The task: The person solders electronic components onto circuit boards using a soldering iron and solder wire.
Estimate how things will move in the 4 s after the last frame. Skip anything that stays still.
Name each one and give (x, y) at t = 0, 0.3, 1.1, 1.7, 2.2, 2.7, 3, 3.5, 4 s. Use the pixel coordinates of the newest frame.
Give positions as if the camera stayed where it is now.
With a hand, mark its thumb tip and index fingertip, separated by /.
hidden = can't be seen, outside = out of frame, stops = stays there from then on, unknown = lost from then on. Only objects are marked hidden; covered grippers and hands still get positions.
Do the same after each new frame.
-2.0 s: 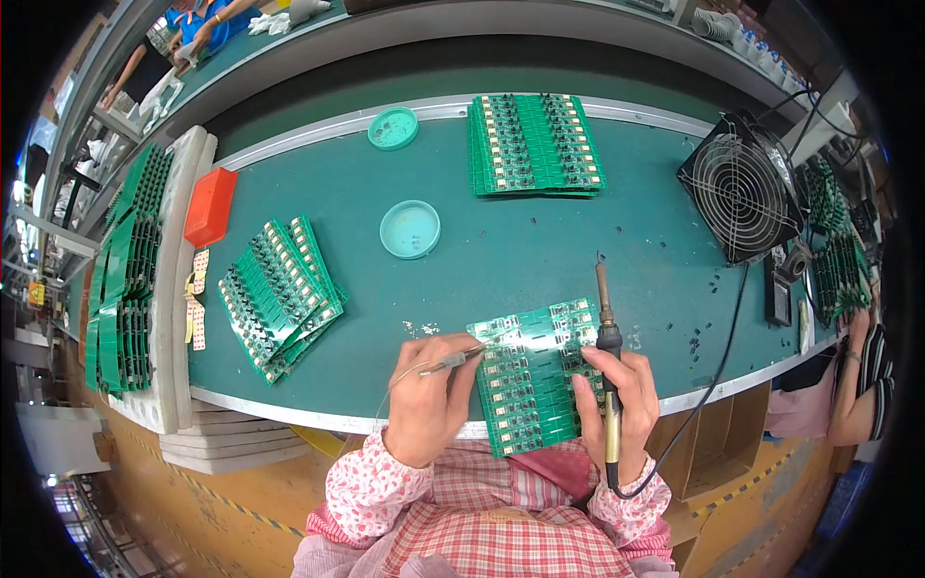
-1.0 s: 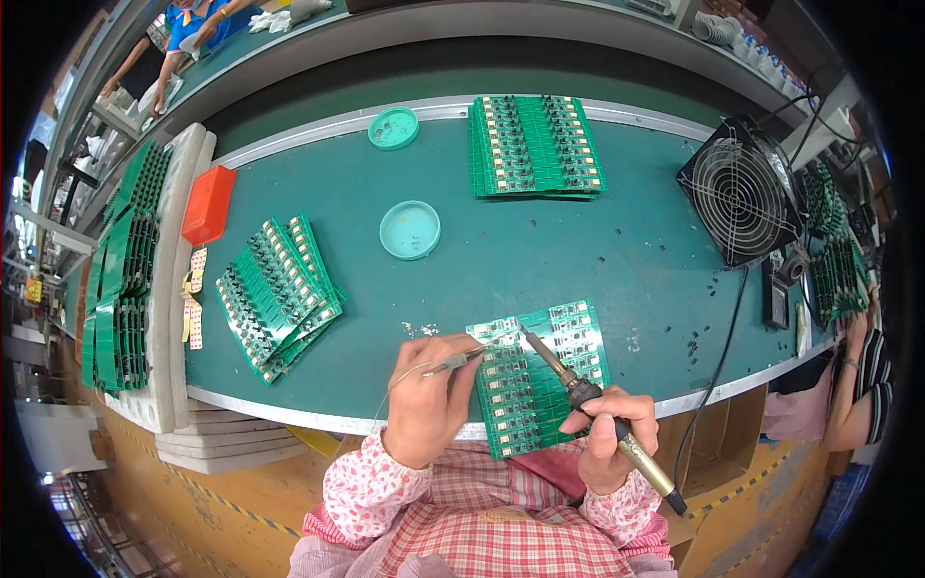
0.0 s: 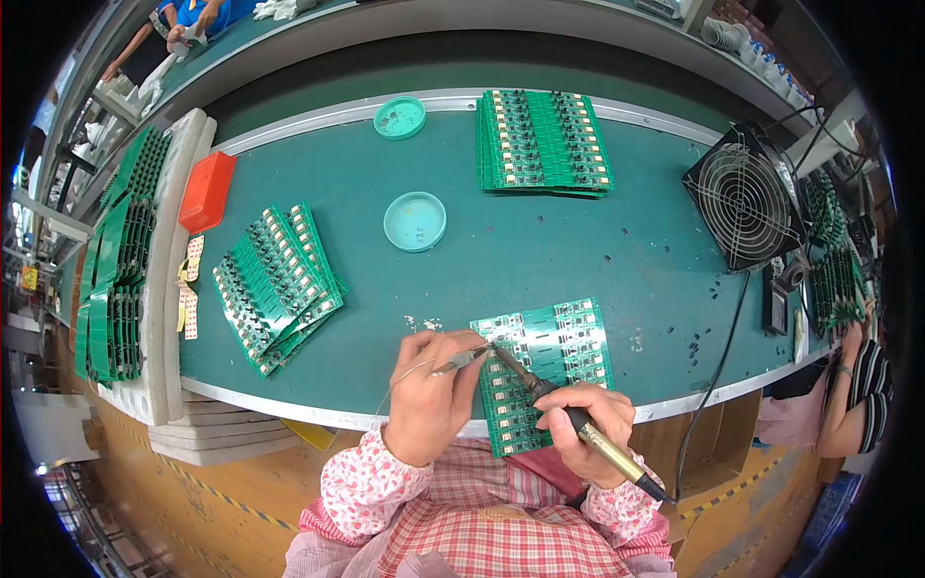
soldering iron: (575, 416) (572, 417) (586, 371) (594, 373) (593, 373) (595, 379) (594, 376) (607, 406) (597, 422)
metal tweezers: (461, 358) (460, 357) (390, 352) (395, 356) (399, 358) (448, 356) (454, 356) stops
thin solder wire: (409, 370) (409, 369) (357, 365) (361, 370) (363, 372) (401, 366) stops
left hand: (474, 359)/(480, 345) (474, 359)/(480, 345) (415, 355)/(410, 340) (417, 358)/(417, 347) (420, 359)/(420, 353) (465, 360)/(470, 348) (470, 360)/(475, 348) stops
right hand: (543, 410)/(546, 401) (541, 413)/(542, 407) (559, 376)/(571, 344) (570, 380)/(579, 353) (570, 380)/(577, 355) (573, 381)/(582, 356) (571, 382)/(579, 358) (579, 407)/(591, 391) (584, 424)/(588, 413)

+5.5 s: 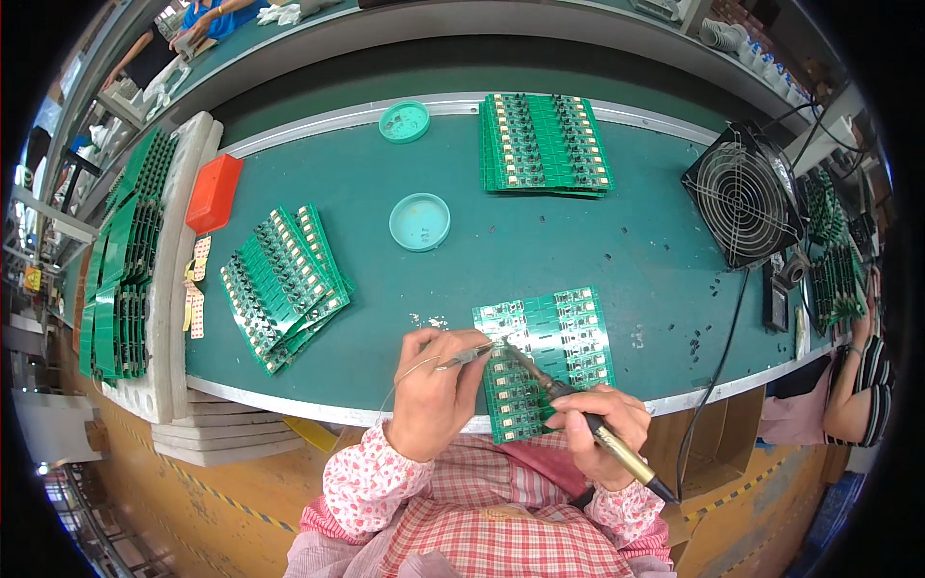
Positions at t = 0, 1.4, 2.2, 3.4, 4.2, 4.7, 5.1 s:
soldering iron: (585, 413) (606, 390) (605, 393) (605, 406) (597, 431) (589, 427) (582, 425)
metal tweezers: (465, 355) (403, 344) (439, 365) (454, 377) stops
thin solder wire: (415, 367) (366, 360) (397, 375) (413, 381) stops
left hand: (480, 355)/(485, 345) (422, 348)/(424, 337) (458, 363)/(461, 351) (473, 374)/(478, 359) stops
right hand: (560, 411)/(562, 402) (592, 382)/(595, 371) (589, 384)/(591, 372) (589, 403)/(590, 390) (588, 436)/(585, 419) (572, 421)/(569, 414) (559, 416)/(560, 407)

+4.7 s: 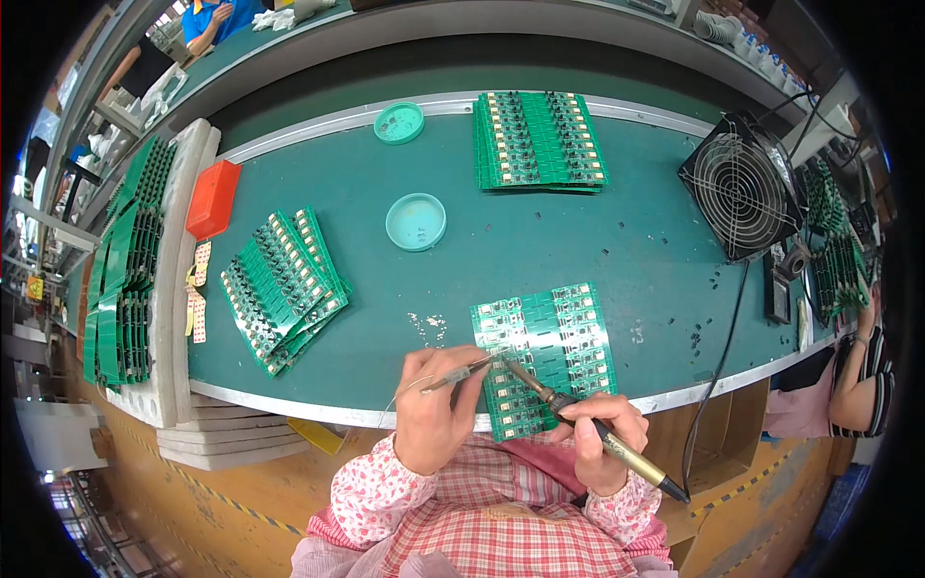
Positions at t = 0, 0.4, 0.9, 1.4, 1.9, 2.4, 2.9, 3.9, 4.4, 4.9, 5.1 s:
soldering iron: (590, 423) (582, 422) (574, 428) (591, 392) (573, 365) (575, 356) (586, 349) (597, 362) (603, 367) (619, 387) (622, 396)
metal tweezers: (458, 374) (459, 374) (465, 377) (466, 374) (452, 387) (468, 391) (420, 378) (383, 352) (404, 353) (419, 363) (441, 367)
thin solder wire: (415, 381) (414, 382) (419, 384) (419, 381) (412, 400) (424, 391) (384, 390) (356, 367) (374, 367) (387, 372) (405, 374)
green circuit board panel: (543, 361) (543, 361) (543, 361) (543, 361) (538, 354) (539, 351) stops
left hand: (475, 373)/(479, 358) (476, 373)/(480, 357) (481, 372)/(486, 360) (479, 370)/(485, 357) (467, 389)/(469, 371) (486, 408)/(490, 386) (434, 383)/(430, 365) (408, 350)/(401, 341) (418, 353)/(415, 346) (448, 365)/(448, 353) (463, 369)/(466, 357)
right hand: (573, 418)/(570, 411) (559, 413)/(560, 404) (547, 423)/(546, 417) (565, 400)/(572, 377) (544, 386)/(550, 348) (549, 377)/(554, 374) (560, 368)/(566, 339) (570, 374)/(572, 355) (578, 378)/(579, 359) (606, 382)/(612, 368) (610, 389)/(613, 373)

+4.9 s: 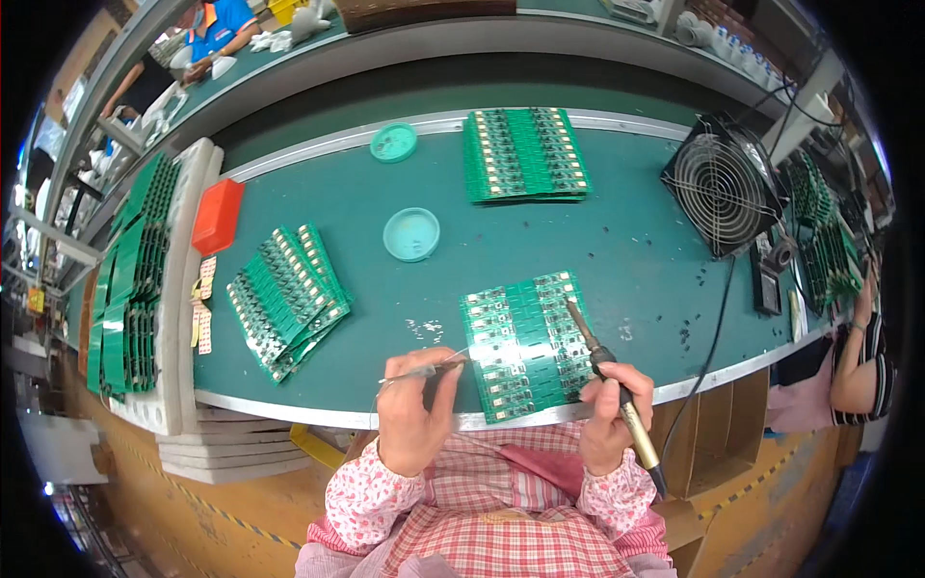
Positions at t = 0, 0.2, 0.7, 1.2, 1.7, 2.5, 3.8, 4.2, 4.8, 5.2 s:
soldering iron: (614, 387) (619, 396) (612, 398) (607, 410) (592, 419) (583, 418) (594, 413) (567, 375) (578, 374) (578, 376)
metal tweezers: (423, 371) (445, 375) (454, 374) (459, 374) (460, 373) (462, 376) hidden (406, 372) (410, 365) (412, 368)
thin solder wire: (393, 380) (410, 382) (417, 385) (420, 385) (419, 385) (420, 387) hidden (376, 383) stops
left hand: (451, 373)/(450, 361) (466, 376)/(468, 365) (470, 373)/(474, 360) (474, 374)/(477, 360) stops
right hand: (602, 383)/(608, 370) (606, 390)/(608, 375) (601, 393)/(602, 380) (598, 411)/(596, 396) (581, 425)/(580, 409) (563, 411)/(564, 406) (570, 413)/(575, 400) (539, 394)/(553, 353) (550, 385)/(565, 352) (551, 385)/(566, 353)

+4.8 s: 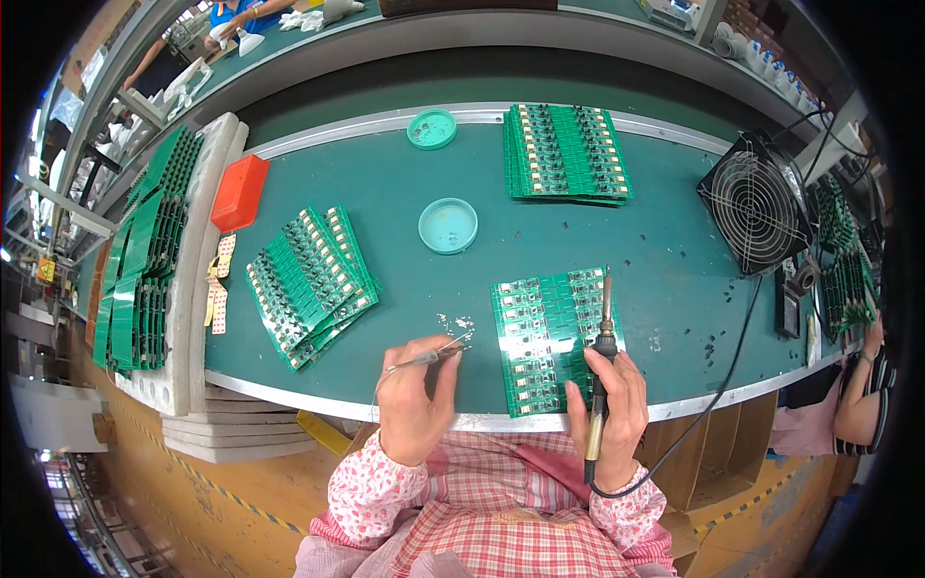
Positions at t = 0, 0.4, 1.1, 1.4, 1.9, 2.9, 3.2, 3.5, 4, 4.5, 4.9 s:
soldering iron: (601, 376) (601, 378) (607, 383) (608, 383) (613, 436) (600, 429) (595, 428) (589, 430) (615, 404) (609, 386) (615, 390)
metal tweezers: (431, 355) (433, 359) (476, 372) (478, 373) (479, 374) (482, 373) (484, 374) (485, 374) (483, 373) (382, 351) (393, 348)
thin solder wire: (393, 370) (395, 373) (434, 380) (435, 380) (436, 382) (438, 380) (440, 381) (440, 381) (439, 381) (358, 360) (366, 358)
left hand: (448, 359)/(447, 346) (448, 360)/(450, 347) (493, 372)/(500, 359) (494, 372)/(501, 360) (495, 373)/(500, 359) (498, 374)/(503, 361) (499, 374)/(504, 360) (499, 374)/(504, 360) (499, 372)/(504, 359) (413, 352)/(405, 339) unknown
right hand: (571, 385)/(591, 353) (573, 386)/(592, 354) (577, 392)/(600, 364) (577, 393)/(599, 366) (593, 436)/(601, 421) (579, 421)/(584, 413) (570, 419)/(577, 410) (566, 426)/(571, 418) (595, 402)/(604, 388) (586, 381)/(595, 363) (594, 387)/(603, 371)

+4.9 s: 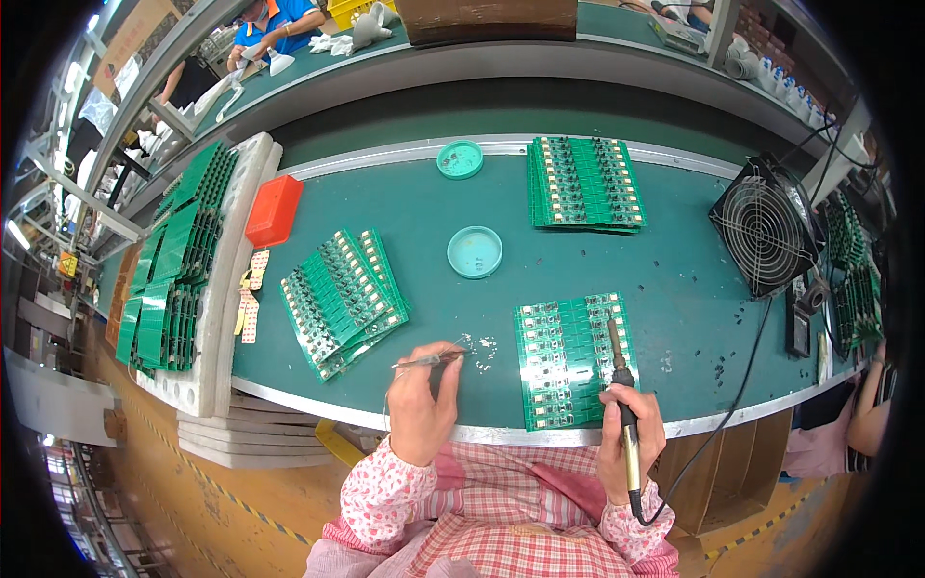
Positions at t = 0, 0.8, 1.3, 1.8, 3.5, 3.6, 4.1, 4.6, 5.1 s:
soldering iron: (627, 407) (628, 410) (627, 409) (629, 414) (615, 458) (615, 458) (613, 450) (607, 454) (605, 418)
metal tweezers: (420, 363) (442, 358) (471, 387) (487, 396) hidden hidden (501, 401) stops
thin solder wire: (394, 372) (411, 369) (436, 392) (452, 401) hidden hidden (462, 407) stops
right hand: (607, 405)/(616, 389) (612, 405)/(619, 391) (609, 404)/(616, 387) (610, 409)/(621, 394) (598, 460)/(601, 447) (598, 459)/(600, 446) (593, 440)/(594, 434) (588, 447)/(588, 439) (589, 427)/(594, 409)

